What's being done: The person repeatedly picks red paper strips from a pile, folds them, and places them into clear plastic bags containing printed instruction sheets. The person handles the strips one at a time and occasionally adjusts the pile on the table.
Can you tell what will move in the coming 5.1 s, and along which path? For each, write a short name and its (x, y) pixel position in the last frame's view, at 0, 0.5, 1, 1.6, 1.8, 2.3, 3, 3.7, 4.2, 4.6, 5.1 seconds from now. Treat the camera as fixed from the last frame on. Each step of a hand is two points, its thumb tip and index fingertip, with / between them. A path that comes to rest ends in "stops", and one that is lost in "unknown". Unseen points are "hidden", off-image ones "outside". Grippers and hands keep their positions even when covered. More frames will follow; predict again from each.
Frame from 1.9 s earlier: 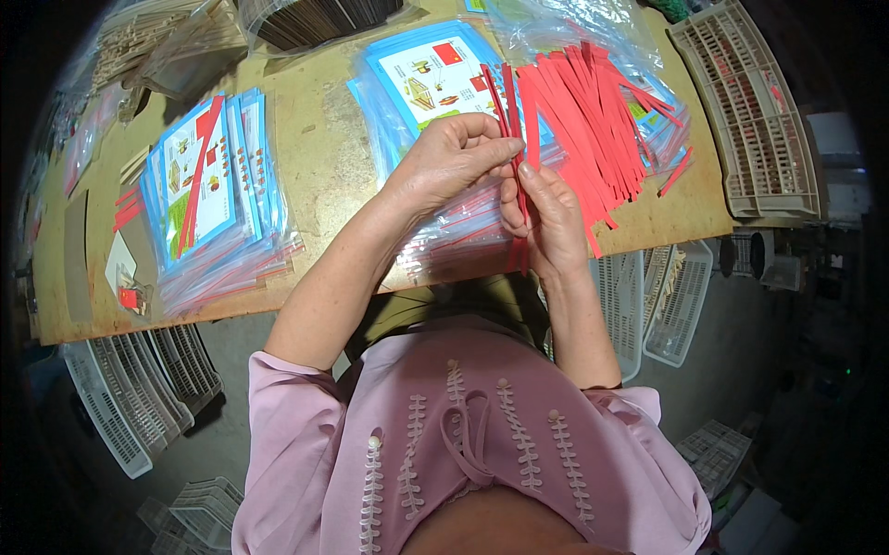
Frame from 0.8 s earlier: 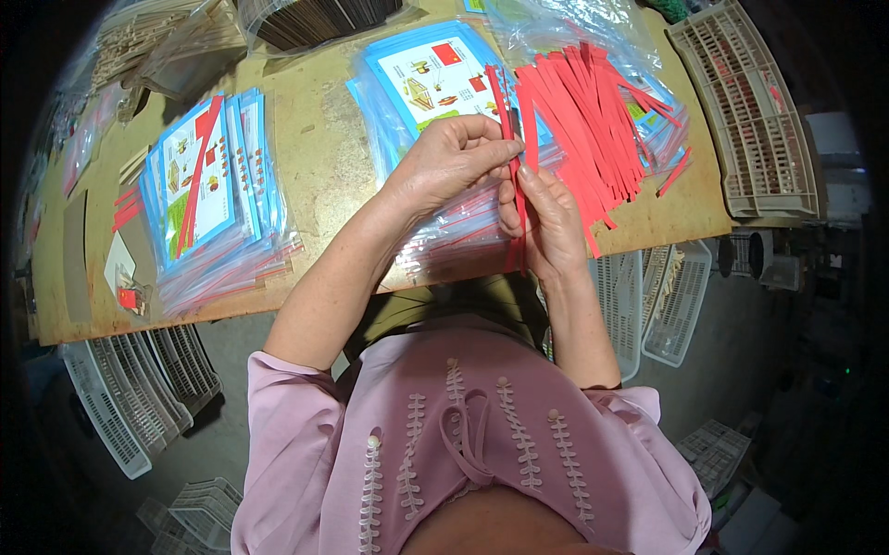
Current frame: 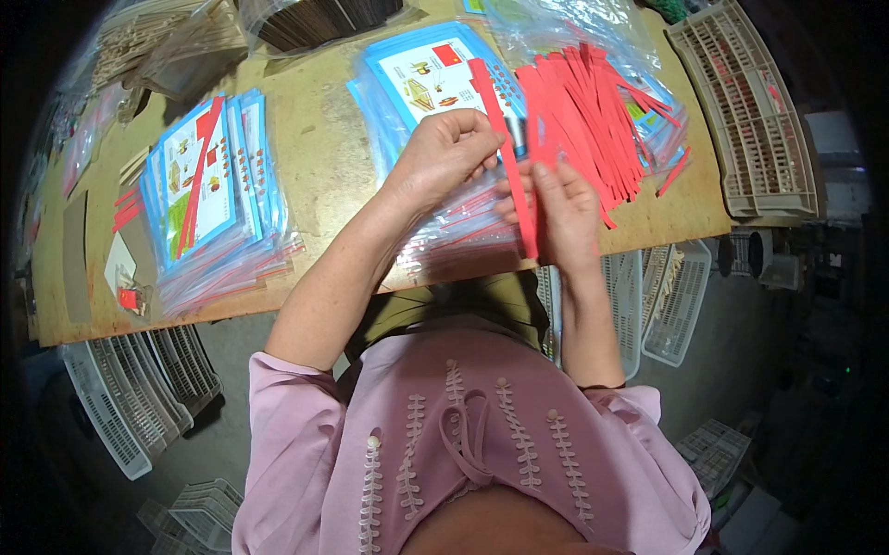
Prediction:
left hand: (502, 134)/(502, 148) (509, 129)/(516, 137) (518, 142)/(528, 147) (517, 143)/(518, 145) (516, 142)/(520, 144) (515, 140)/(522, 142) (521, 149)/(517, 151) (520, 150)/(516, 152) (520, 152)/(516, 152) (518, 151)/(514, 151) (515, 145)/(510, 154)
right hand: (539, 162)/(517, 165) (551, 149)/(527, 144) (529, 160)/(514, 158) (524, 163)/(512, 161) (523, 166)/(513, 161) (531, 163)/(515, 160) (525, 170)/(514, 165) stops

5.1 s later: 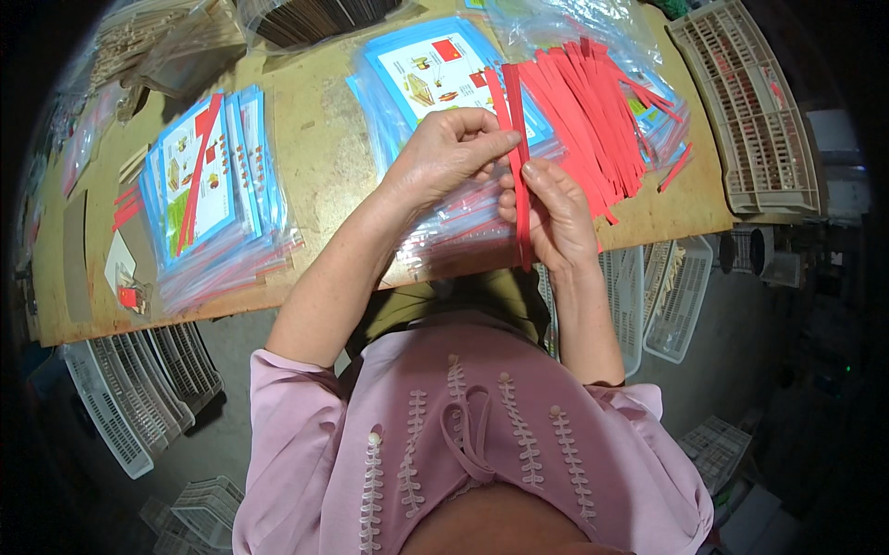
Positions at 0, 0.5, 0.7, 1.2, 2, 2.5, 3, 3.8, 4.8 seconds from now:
bunch of red paper strips: (518, 164) (505, 155) (499, 158) (511, 168) (516, 169) (520, 171) (523, 170) (518, 176) (522, 182)
left hand: (516, 140)/(511, 149) (502, 119)/(508, 121) (515, 131)/(513, 128) (512, 127)/(519, 136) (505, 117)/(513, 128) (511, 126)/(519, 130) (518, 132)/(524, 139) (495, 97)/(488, 128) (493, 123)/(497, 140)
right hand: (532, 165)/(517, 164) (527, 168)/(514, 167) (524, 171)/(516, 167) (528, 181)/(528, 165) (534, 178)/(536, 170) (539, 179)/(532, 169) (537, 177)/(530, 169) (530, 182)/(519, 189) (532, 185)/(520, 191)

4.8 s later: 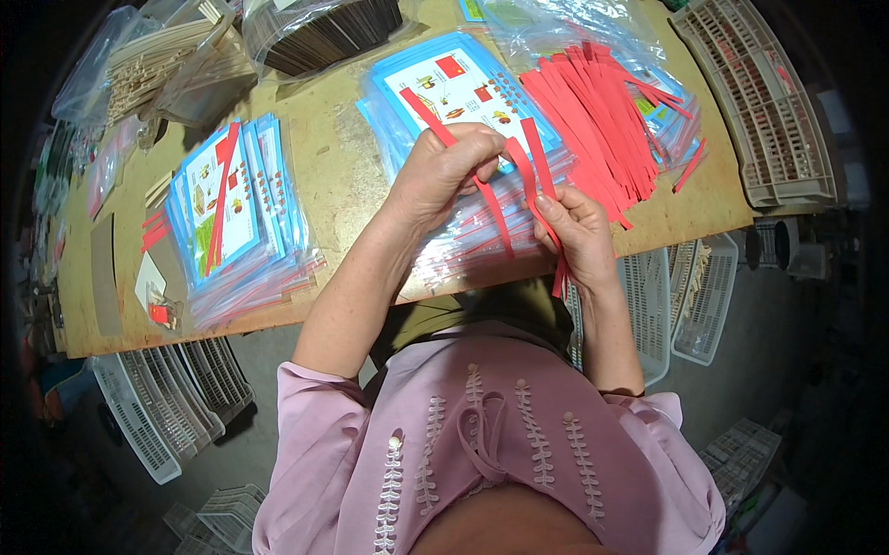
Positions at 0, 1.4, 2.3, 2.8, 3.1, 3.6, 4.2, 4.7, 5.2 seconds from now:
bunch of red paper strips: (531, 194) (524, 194) (529, 213) (579, 207) (588, 221) (555, 185) (556, 181) (551, 182) (556, 188)
clear bag with instruction sheet: (450, 101) (450, 101) (450, 101) (450, 101) (450, 101) (476, 120) (465, 119) (467, 121) (449, 120)
left hand: (497, 138)/(502, 155) (527, 137)/(564, 165) (539, 162)/(569, 181) (474, 149)/(467, 146) (500, 194)/(496, 189) (495, 182)/(486, 181) (508, 195)/(497, 187) (509, 194)/(500, 193) (480, 180)/(469, 173)
right hand: (541, 196)/(531, 202) (533, 183)/(517, 192) (530, 207)/(503, 233) (573, 185)/(562, 170) (582, 191)/(581, 190) (530, 166)/(531, 168) (533, 168)/(531, 172) (523, 170)/(521, 170) (531, 179)/(533, 183)

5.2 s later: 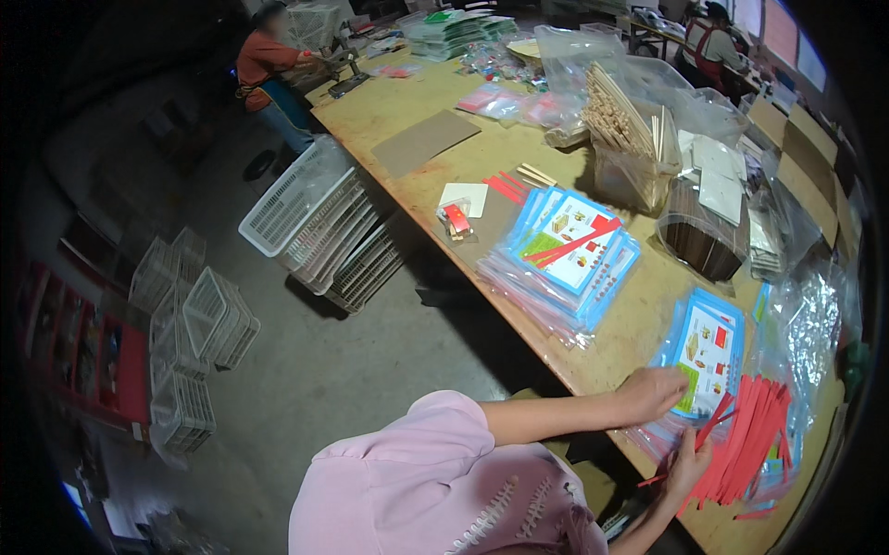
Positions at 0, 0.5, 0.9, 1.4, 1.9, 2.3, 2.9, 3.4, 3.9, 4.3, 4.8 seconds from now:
bunch of red paper strips: (694, 444) (693, 441) (681, 421) (686, 419) (689, 419) (692, 423) (689, 420) (689, 417) (693, 390) stops
clear bag with instruction sheet: (706, 352) (696, 337) (693, 344) (702, 339) (711, 335) (694, 334) (697, 343) stops
left hand: (680, 397)/(679, 388) (676, 375)/(682, 372) (685, 374)/(685, 379) (705, 377)/(714, 375) (687, 405)/(695, 401) (679, 390)/(685, 383) (677, 388)/(683, 384) (675, 388)/(686, 382) (668, 431)/(685, 417) (670, 412)/(672, 409) (662, 412)/(672, 410)
right hand: (690, 426)/(689, 429) (700, 432)/(689, 422) (678, 413)/(673, 409) (680, 415)/(680, 411) (683, 408)/(683, 402) (699, 447)/(701, 425) (697, 447)/(690, 427) (695, 460)/(688, 438) (679, 439)/(679, 417) (671, 426)/(674, 410) (673, 427)/(674, 416)

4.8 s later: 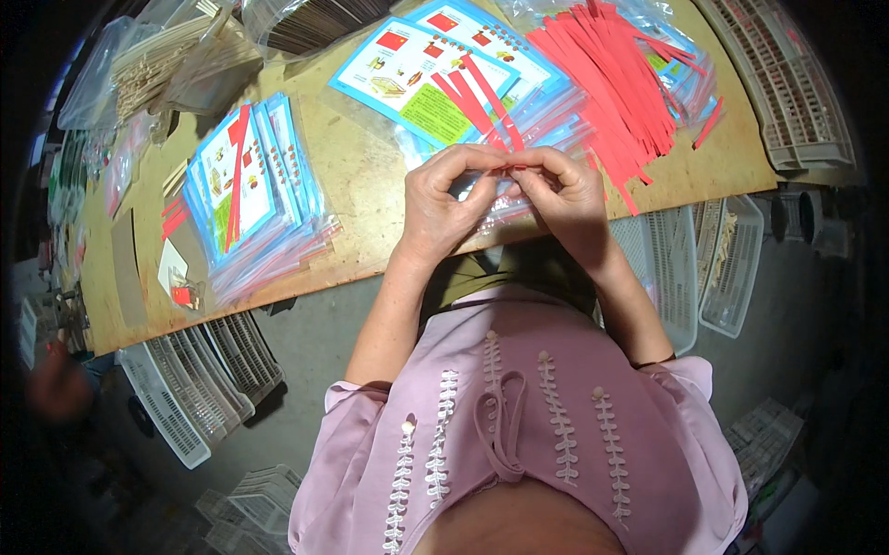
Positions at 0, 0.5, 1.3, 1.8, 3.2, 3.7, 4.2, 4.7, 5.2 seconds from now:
bunch of red paper strips: (486, 118) (488, 119) (481, 115) (481, 117) (479, 99) (472, 113) (504, 108) (314, 120) (221, 173)
clear bag with instruction sheet: (424, 86) (423, 88) (421, 88) (422, 89) (464, 94) (462, 112) (490, 111) (319, 137) (232, 182)
left hand: (489, 175)/(497, 163) (485, 177)/(493, 165) (485, 171)/(484, 164) (481, 172)/(482, 170) (472, 166)/(469, 161) (476, 187)/(475, 182) (499, 186)/(507, 171) (265, 181)/(253, 181) (269, 220)/(270, 195)
right hand: (520, 172)/(508, 162) (524, 177)/(511, 163) (511, 176)/(506, 171) (509, 178)/(503, 170) (521, 174)/(501, 158) (506, 179)/(498, 162) (534, 203)/(519, 174) (530, 203)/(513, 191) (547, 151)/(542, 128)

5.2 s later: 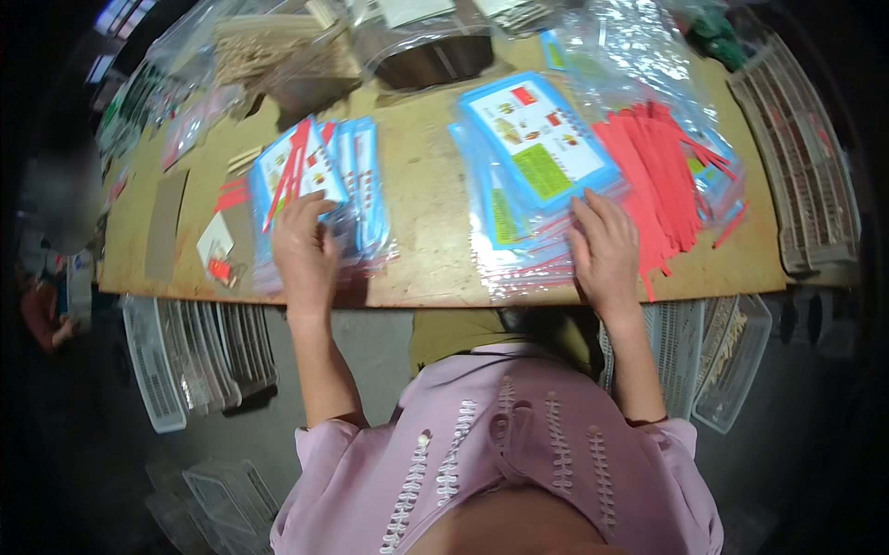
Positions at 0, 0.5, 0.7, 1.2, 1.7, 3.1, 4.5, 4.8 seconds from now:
bunch of red paper strips: hidden hidden hidden (673, 179) (692, 152) (604, 223) (585, 199) (587, 198)
left hand: (329, 227)/(337, 206) (524, 214)/(513, 211) (521, 207)/(506, 211) (528, 213)/(516, 217) (580, 170)/(575, 162) (604, 188)/(595, 196) (595, 184)/(596, 185) (592, 183)/(595, 185)
right hand: (578, 234)/(579, 214) (609, 235)/(614, 227) (650, 194)/(664, 190) (670, 190)/(672, 193) (698, 172)/(697, 164) (608, 196)/(594, 194) (593, 199)/(579, 203) (600, 198)/(582, 201)

